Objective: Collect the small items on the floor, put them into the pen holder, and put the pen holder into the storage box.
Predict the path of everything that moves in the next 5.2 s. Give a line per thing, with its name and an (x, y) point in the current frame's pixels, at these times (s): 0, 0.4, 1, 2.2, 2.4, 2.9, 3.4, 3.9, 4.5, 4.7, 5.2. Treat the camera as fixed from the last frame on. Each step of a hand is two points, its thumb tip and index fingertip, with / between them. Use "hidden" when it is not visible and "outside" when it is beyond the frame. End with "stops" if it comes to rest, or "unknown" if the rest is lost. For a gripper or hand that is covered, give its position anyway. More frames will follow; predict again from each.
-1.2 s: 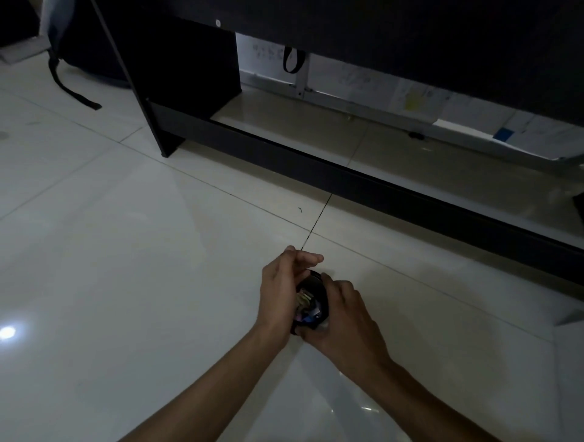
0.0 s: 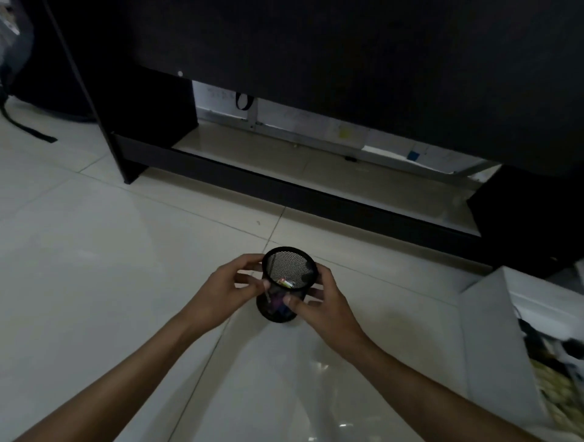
black mesh pen holder: (286, 283) (395, 284) outside outside (577, 311) (553, 297) (535, 292) (532, 296) (534, 294) (531, 295) (574, 309)
left hand: (267, 281)/(270, 257) (376, 280)/(376, 253) outside (515, 332)/(505, 299) (529, 331)/(513, 302) (532, 343)/(514, 301) (532, 344)/(512, 301) (532, 344)/(513, 302) (530, 343)/(513, 301) (531, 342)/(514, 302) (538, 343)/(524, 295)
right hand: (283, 298)/(301, 265) (381, 300)/(417, 261) outside (567, 310)/outside (552, 314)/outside (531, 301)/(573, 293) (515, 300)/(554, 284) (518, 310)/(546, 288) (522, 301)/(548, 281) (519, 306)/(543, 287) (566, 309)/outside

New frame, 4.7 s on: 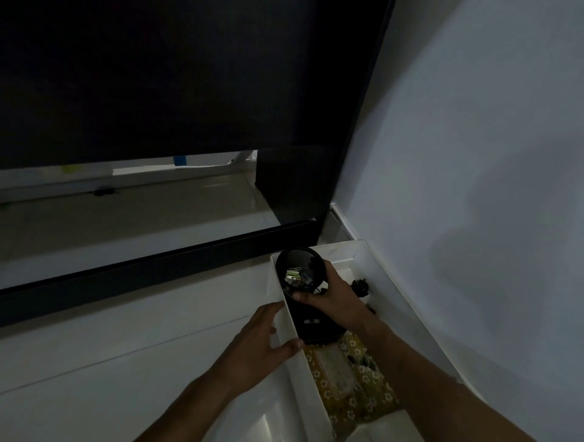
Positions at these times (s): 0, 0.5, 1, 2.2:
black mesh pen holder: (300, 274) (337, 264) (344, 282) (347, 285)
left hand: (304, 338)/(286, 294) (309, 335)/(287, 284) (308, 336)/(286, 284) (306, 321)/(291, 281)
right hand: (293, 294)/(308, 258) (329, 270)/(344, 255) (332, 297)/(346, 282) (343, 299)/(369, 262)

